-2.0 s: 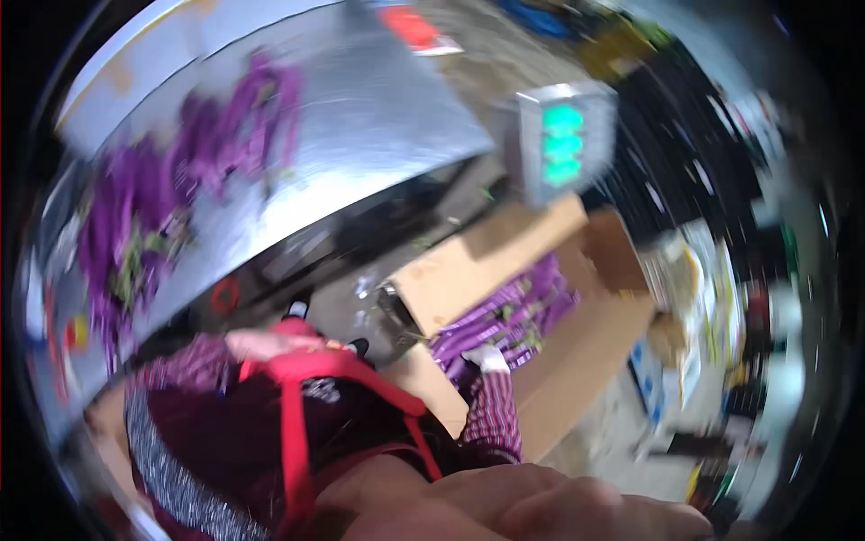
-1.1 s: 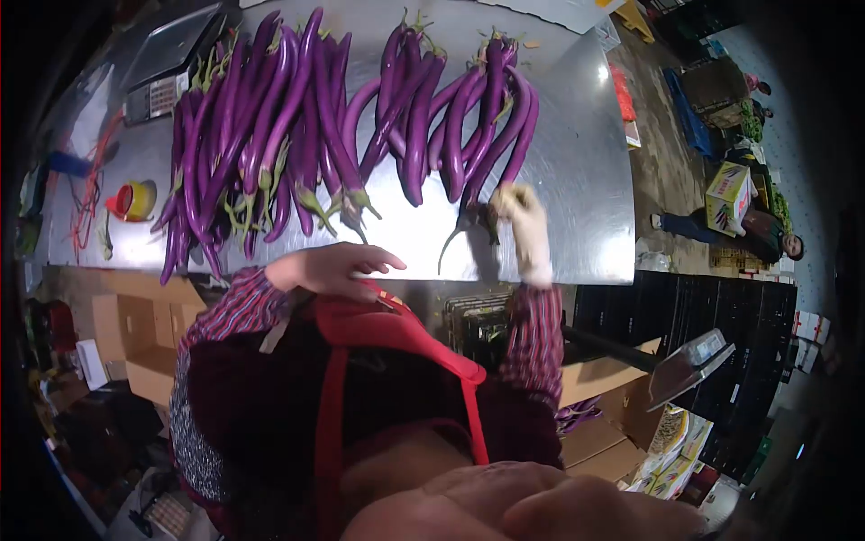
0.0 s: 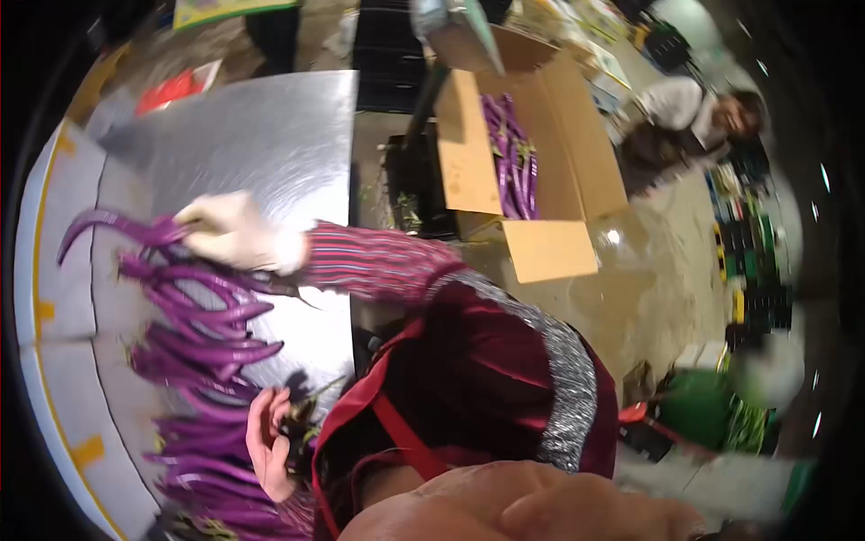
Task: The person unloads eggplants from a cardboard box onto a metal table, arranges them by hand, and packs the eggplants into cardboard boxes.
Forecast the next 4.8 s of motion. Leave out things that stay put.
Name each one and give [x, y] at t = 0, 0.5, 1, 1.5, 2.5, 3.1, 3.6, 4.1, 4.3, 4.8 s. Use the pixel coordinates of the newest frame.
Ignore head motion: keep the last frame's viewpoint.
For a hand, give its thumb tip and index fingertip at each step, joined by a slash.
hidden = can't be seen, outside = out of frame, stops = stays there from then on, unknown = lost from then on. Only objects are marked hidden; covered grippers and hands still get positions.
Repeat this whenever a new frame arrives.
curved purple eggplant: [132, 227] [621, 95] hidden hidden [508, 148] [545, 135] [532, 153] [493, 167] [482, 172] [486, 165]
left hand: [274, 427]/[260, 392] [400, 407]/[385, 363] [432, 407]/[411, 389] outside outside [407, 318]/[400, 309] [432, 291]/[427, 288] [414, 319]/[409, 318] [421, 314]/[417, 314] [422, 318]/[418, 317]
right hand: [190, 242]/[185, 221] [609, 161]/[621, 149] [473, 177]/[473, 165] [354, 259]/[340, 246] [507, 177]/[512, 159] [535, 161]/[535, 154] [548, 136]/[544, 124] [484, 177]/[489, 180] [469, 206]/[473, 207] [473, 191]/[473, 196]

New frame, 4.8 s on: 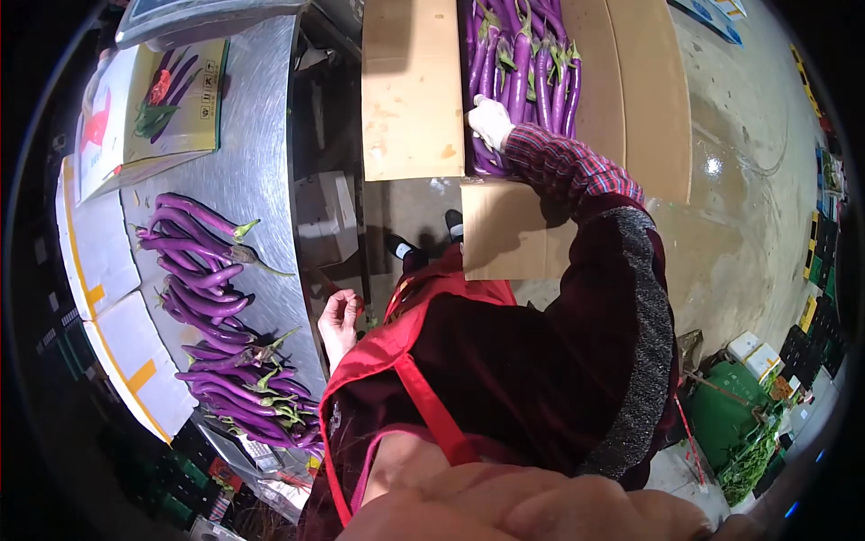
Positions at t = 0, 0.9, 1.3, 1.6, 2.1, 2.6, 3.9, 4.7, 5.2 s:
long purple eggplant with hooked tip: [196, 277] [196, 277] [196, 277] [196, 277] [196, 277] [196, 277] [196, 277] [166, 301] [164, 254]
left hand: [353, 298]/[353, 294] [356, 304]/[354, 298] [359, 299]/[357, 293] [356, 307]/[353, 301] [368, 303]/[365, 298] [376, 289]/[373, 283] [231, 391]/[221, 379] [193, 497]/[182, 498] [196, 476]/[178, 480]
right hand: [469, 117]/[472, 121] [477, 121]/[479, 119] [479, 95]/[473, 65] [474, 105]/[470, 73] [521, 72]/[534, 50] [539, 115]/[547, 116] [252, 312]/[250, 298] [189, 313]/[184, 302] [201, 295]/[184, 275]

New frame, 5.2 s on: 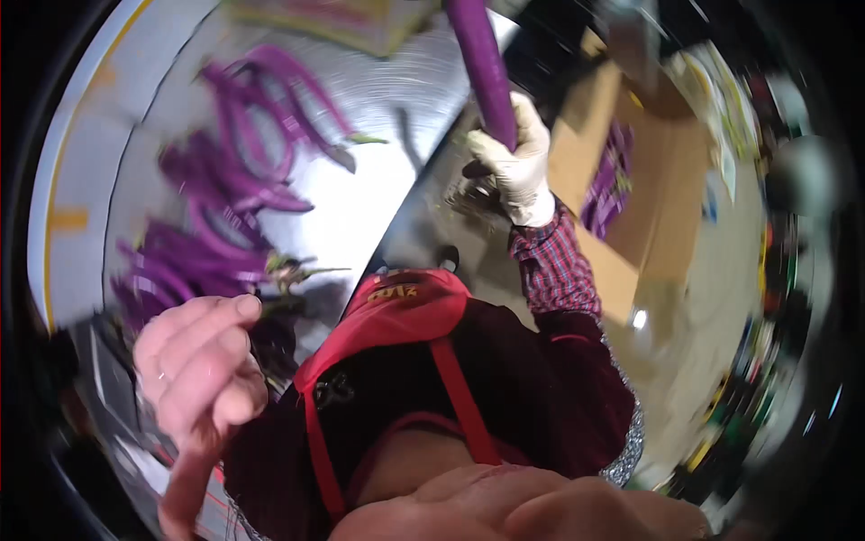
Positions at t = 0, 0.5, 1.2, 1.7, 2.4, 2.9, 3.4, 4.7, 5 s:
long purple eggplant with hooked tip: [484, 70] [691, 215] [605, 181] [606, 182] [610, 193] [610, 185] [613, 179] stops
left hand: [269, 372]/[219, 358] [512, 204]/[531, 180] [578, 219]/[585, 211] unknown
right hand: [479, 132]/[487, 103] [684, 207]/[682, 201] [596, 188]/[594, 192] [584, 199]/[583, 203] [589, 203]/[590, 218] [597, 189]/[605, 193] [603, 181]/[611, 181] [593, 192]/[605, 192] [586, 189]/[601, 187]

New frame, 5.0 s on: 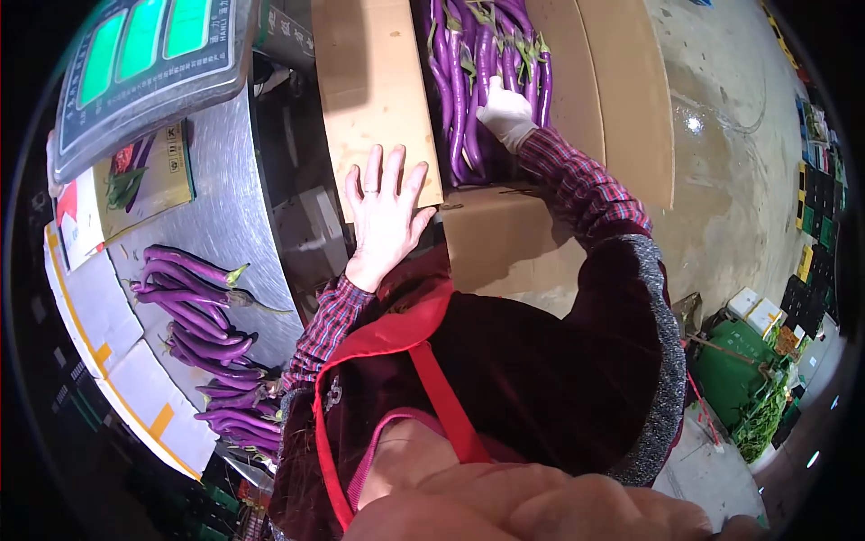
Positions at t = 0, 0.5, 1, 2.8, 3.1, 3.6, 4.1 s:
long purple eggplant with hooked tip: [484, 78] [504, 83] [504, 82] hidden [478, 45] [478, 45] hidden
left hand: [427, 211]/[422, 164] [424, 214]/[423, 166] [425, 212]/[423, 168] [330, 192]/[354, 160] [424, 204]/[424, 163] [425, 208]/[420, 165] [422, 212]/[422, 166]
right hand: [476, 104]/[497, 84] [490, 103]/[515, 89] [491, 110]/[512, 102] [427, 19]/[450, 3] [505, 6]/[515, 7] [479, 8]/[509, 3] outside

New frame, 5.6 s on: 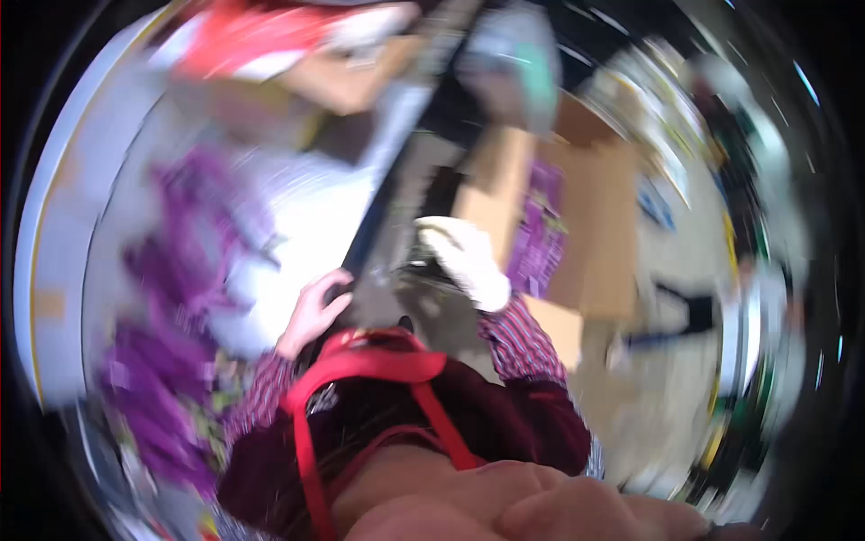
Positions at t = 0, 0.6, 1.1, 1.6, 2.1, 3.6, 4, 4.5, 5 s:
slender dark purple eggplant: hidden [176, 215] [183, 178] [230, 162] [203, 186] [187, 195] [196, 220] [198, 197] [171, 209]
left hand: [347, 301]/[346, 283] [245, 367]/[249, 342] [170, 378]/[204, 332] [158, 238]/[166, 236] [177, 222]/[172, 224] [239, 394]/[224, 362] [271, 445]/[248, 421] [230, 472]/[206, 454] [157, 422]/[151, 424]
right hand: [428, 236]/[426, 226] [225, 208]/[230, 200] [206, 185]/[204, 181] [272, 182]/[271, 176] [222, 207]/[219, 174] [234, 209]/[215, 188] [218, 234]/[203, 208] [231, 210]/[218, 186] [198, 217]/[189, 201]

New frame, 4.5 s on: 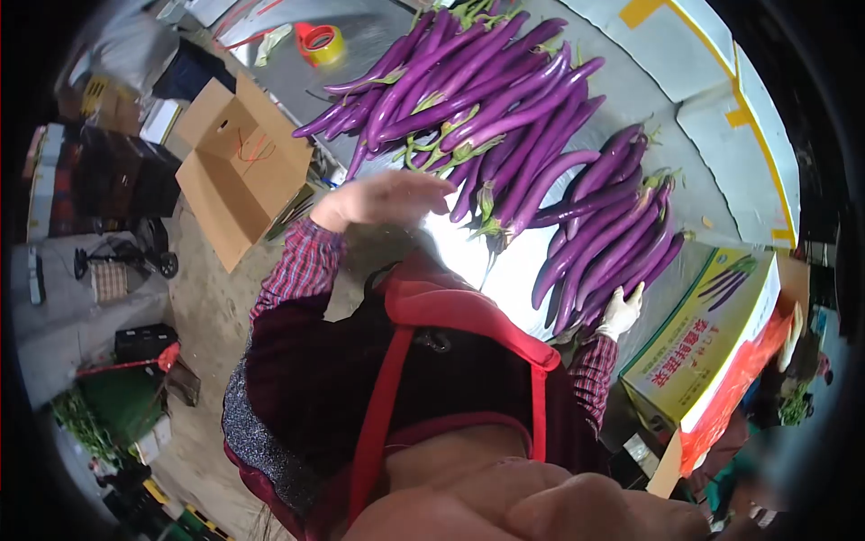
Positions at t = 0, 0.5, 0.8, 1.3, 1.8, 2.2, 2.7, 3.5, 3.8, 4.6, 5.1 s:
thick dark purple eggplant: [619, 176] [619, 176] [619, 176] [618, 178] [603, 193] [595, 187] [627, 225] [584, 209] stops
left hand: [423, 219]/[454, 189] [502, 114]/[500, 96] [533, 158]/[537, 142] [520, 187]/[540, 169] [574, 171]/[571, 160] [590, 202]/[596, 181] [571, 126]/[572, 110] [455, 40]/[415, 25] unknown
right hand: [621, 288]/[645, 285] [639, 272]/[656, 269] [553, 174]/[564, 166] [585, 189]/[604, 193] [624, 194]/[624, 191] [612, 173]/[620, 181] [673, 180]/[664, 178] [597, 175]/[597, 175] [596, 180]/[598, 183] [589, 178]/[593, 180] [588, 177]/[592, 178]

